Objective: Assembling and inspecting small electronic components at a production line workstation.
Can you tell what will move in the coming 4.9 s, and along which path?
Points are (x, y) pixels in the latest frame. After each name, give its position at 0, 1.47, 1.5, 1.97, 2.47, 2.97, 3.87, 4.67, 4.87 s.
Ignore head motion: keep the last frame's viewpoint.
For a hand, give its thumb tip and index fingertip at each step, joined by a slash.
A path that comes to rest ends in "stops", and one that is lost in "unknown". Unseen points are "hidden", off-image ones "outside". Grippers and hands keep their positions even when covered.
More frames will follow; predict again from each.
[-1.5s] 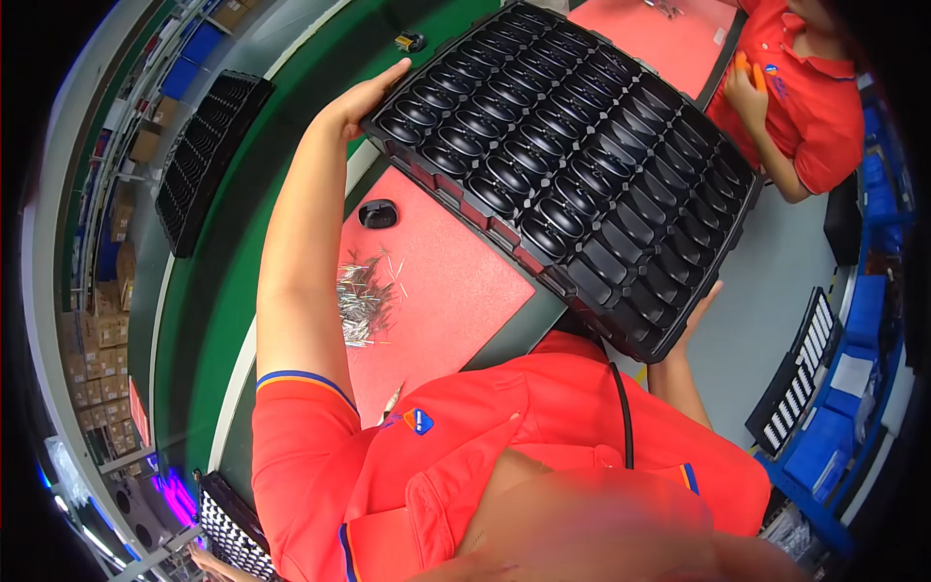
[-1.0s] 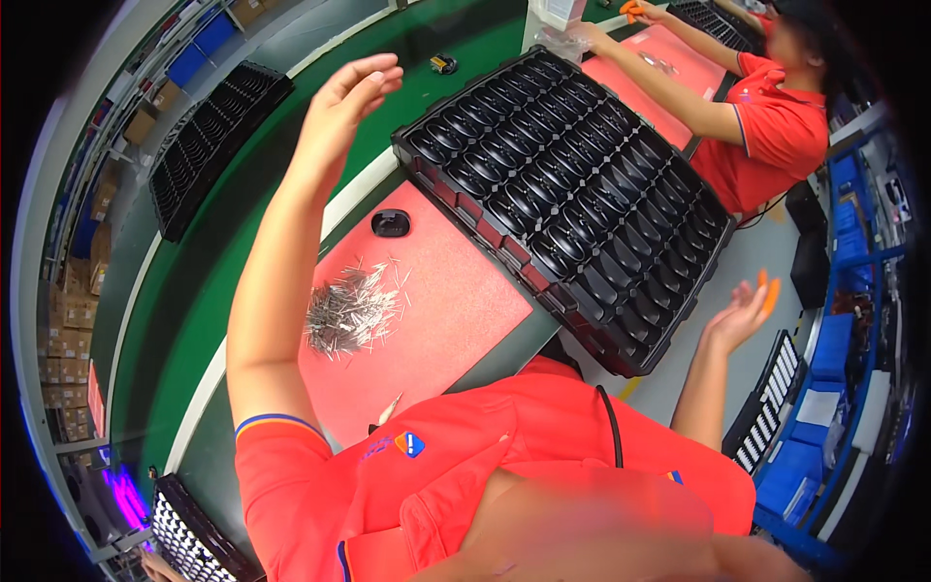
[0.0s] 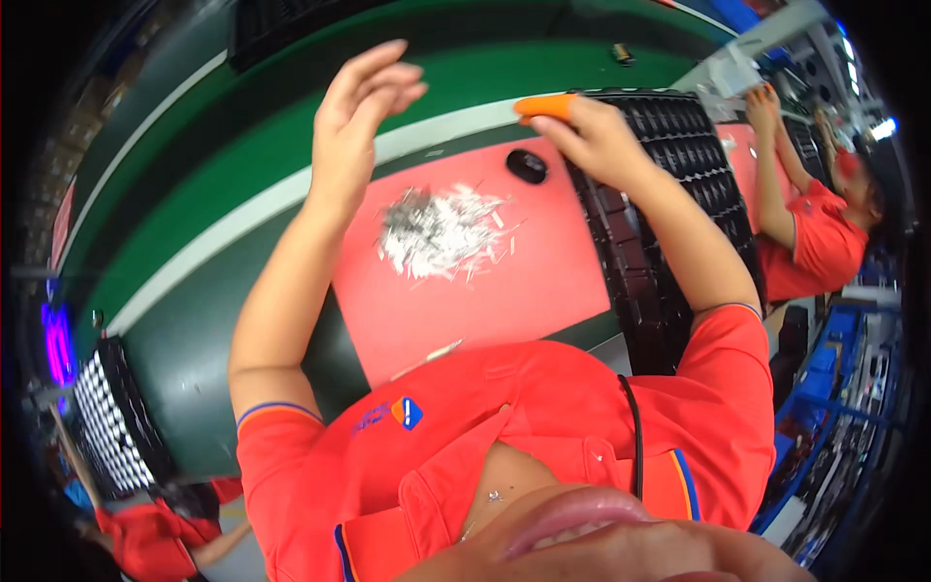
left hand: (388, 85)/(399, 54) (378, 111)/(388, 101) (379, 110)/(388, 100) (365, 115)/(370, 102) (367, 113)/(371, 101) (370, 112)/(377, 100) (389, 123)/(401, 111) (422, 153)/(432, 151) (414, 149)/(427, 151)
right hand: (539, 122)/(525, 105) (554, 254)/(547, 237) (552, 255)/(544, 239) (536, 250)/(531, 234) (523, 251)/(527, 242) (526, 179)/(512, 156) (351, 255)/(364, 243) (362, 270)/(356, 251) (361, 277)/(360, 258)

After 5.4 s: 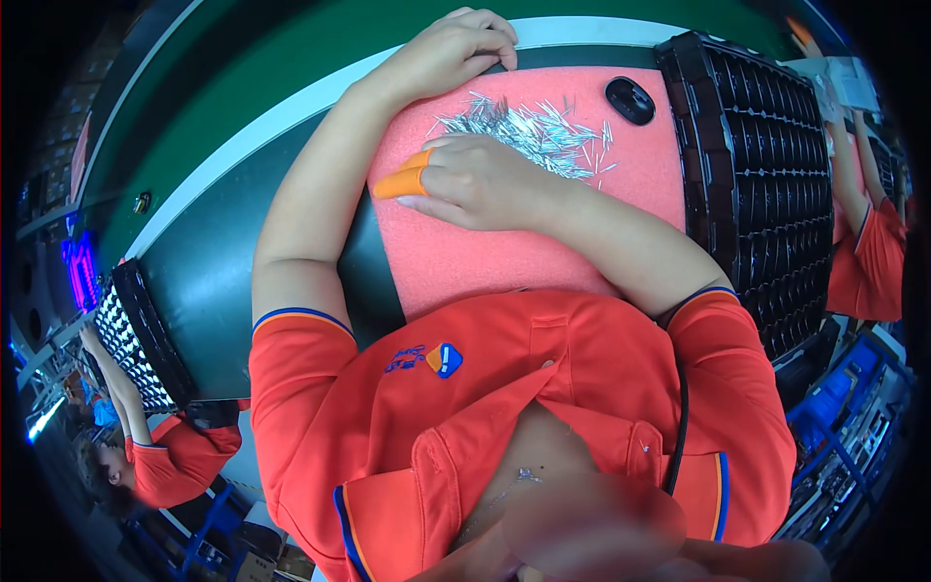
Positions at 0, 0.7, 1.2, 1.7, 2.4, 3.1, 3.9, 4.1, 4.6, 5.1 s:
black case insert with yellow battery: (143, 202) (143, 202) (143, 202) (143, 202) (143, 202) (143, 202) (143, 202) (157, 167) (175, 132) (224, 67)
thin metal pin: hidden hidden hidden (463, 56) (452, 56) (497, 32) hidden hidden hidden hidden
left hand: (500, 63)/(510, 64) (498, 62)/(486, 40) (479, 59)/(474, 39) (482, 68)/(484, 47) (471, 68)/(476, 49) (506, 61)/(511, 40) (276, 36)/(282, 3) (195, 111)/(174, 94) (180, 132)/(172, 126) (210, 49)/(235, 37)
right hand: (412, 210)/(414, 188) (417, 200)/(407, 181) (418, 200)/(402, 180) (417, 201)/(404, 179) (415, 199)/(399, 181) (431, 186)/(413, 172) (422, 204)/(407, 192) (485, 99)/(471, 75) (646, 91)/(653, 89) (638, 93)/(642, 79)

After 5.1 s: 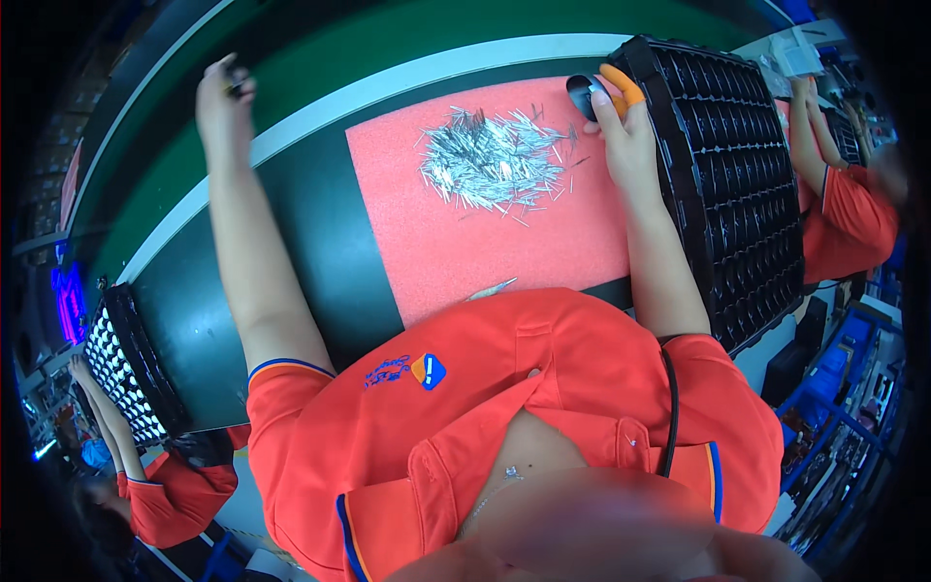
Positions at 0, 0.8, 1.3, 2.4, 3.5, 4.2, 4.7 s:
black oval case lid: (585, 96) (541, 80) (530, 84) (377, 15) outside stops
black case insert with yellow battery: (236, 79) (513, 101) (510, 104) (374, 14) outside stops
black oval case lid: hidden hidden hidden hidden (722, 191) (547, 33) (541, 44)
left hand: (215, 68)/(237, 60) (505, 100)/(510, 87) (505, 100)/(510, 87) (337, 16)/(332, 10) (329, 15)/(326, 3) (334, 37)/(326, 22) (358, 25)/outside
right hand: (596, 93)/(599, 84) (548, 109)/(563, 70) (532, 112)/(557, 75) (684, 221)/(693, 185) (708, 198)/(736, 176) (566, 21)/(546, 18) (562, 31)/(541, 28)

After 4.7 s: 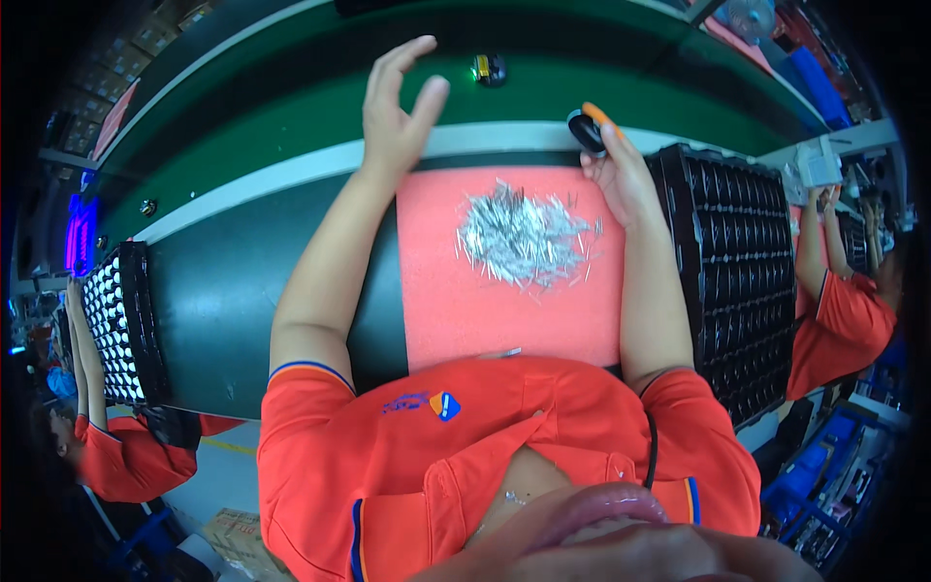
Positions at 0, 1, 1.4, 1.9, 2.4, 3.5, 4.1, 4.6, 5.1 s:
black case insert with yellow battery: (148, 207) (148, 207) (148, 207) (148, 207) (148, 207) (148, 207) (190, 176) (461, 84) (543, 124)
left hand: (434, 81)/(428, 44) (185, 143)/(173, 51) (175, 113)/outside (513, 162)/(529, 76) (508, 193)/(532, 108) (517, 173)/(538, 107) (188, 182)/(186, 165) (435, 79)/(445, 60) (531, 123)/(535, 109)
right hand: (608, 124)/(590, 116) (616, 121)/(596, 112) (604, 124)/(591, 120) (607, 128)/(595, 119) (603, 127)/(589, 116) (604, 121)/(588, 118) (595, 126)/(581, 115) (595, 127)/(583, 109) (584, 131)/(594, 104)

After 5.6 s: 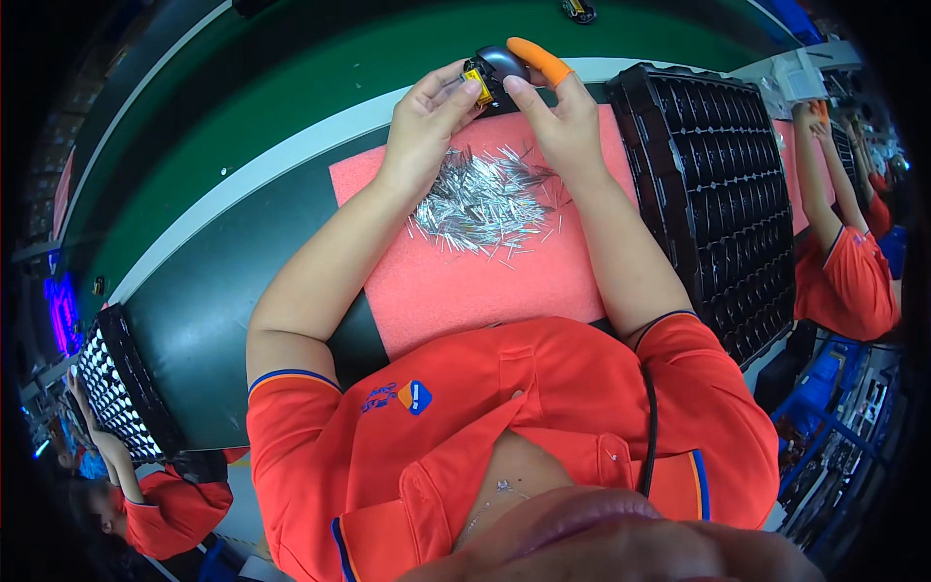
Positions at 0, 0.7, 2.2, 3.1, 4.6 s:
black oval case lid: (502, 65) (492, 75) (518, 8) stops
black case insert with yellow battery: (480, 84) (475, 86) (506, 5) stops
left hand: (472, 80)/(472, 62) (470, 81)/(468, 61) (321, 34)/(316, 15) (420, 72)/(434, 60) (420, 60)/(420, 37)
right hand: (506, 84)/(519, 47) (497, 91)/(507, 62) (778, 201)/(784, 197) (754, 140)/(764, 134) (507, 54)/(493, 70)

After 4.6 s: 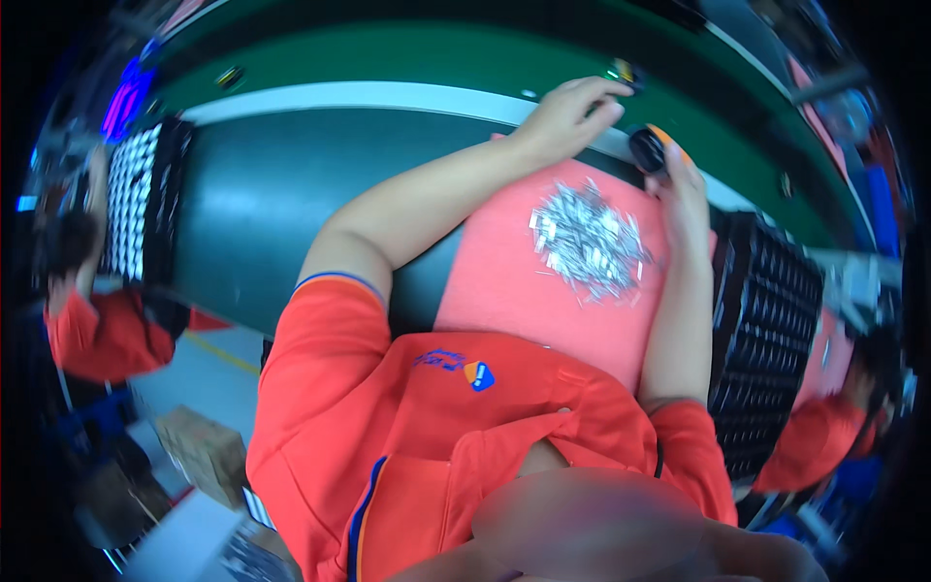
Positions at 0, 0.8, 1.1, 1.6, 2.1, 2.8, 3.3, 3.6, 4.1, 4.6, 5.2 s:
black oval case lid: (647, 150) (644, 149) (637, 143) (675, 130) (654, 127) (649, 128) (648, 134) (642, 132) (563, 68) (578, 69) (578, 69)
black case insert with yellow battery: (228, 77) (248, 64) (283, 33) (639, 113) (639, 135) (637, 138) (632, 132) (629, 131) (550, 66) (559, 66) (559, 66)
left hand: (613, 106)/(621, 89) (237, 68)/(231, 60) (288, 32)/(281, 33) (596, 87)/(602, 84) (626, 125)/(624, 116) (631, 129)/(628, 121) (625, 124)/(628, 115) (627, 124)/(632, 111) (559, 64)/(546, 35) (531, 31)/(525, 19) (497, 17)/(514, 19)
right hand: (671, 144)/(650, 148) (649, 137)/(632, 130) (645, 135)/(634, 126) (673, 134)/(670, 123) (658, 144)/(667, 129) (648, 146)/(665, 131) (636, 148)/(658, 138) (641, 145)/(645, 132) (635, 150)/(637, 136) (618, 151)/(626, 139) (617, 151)/(624, 149)

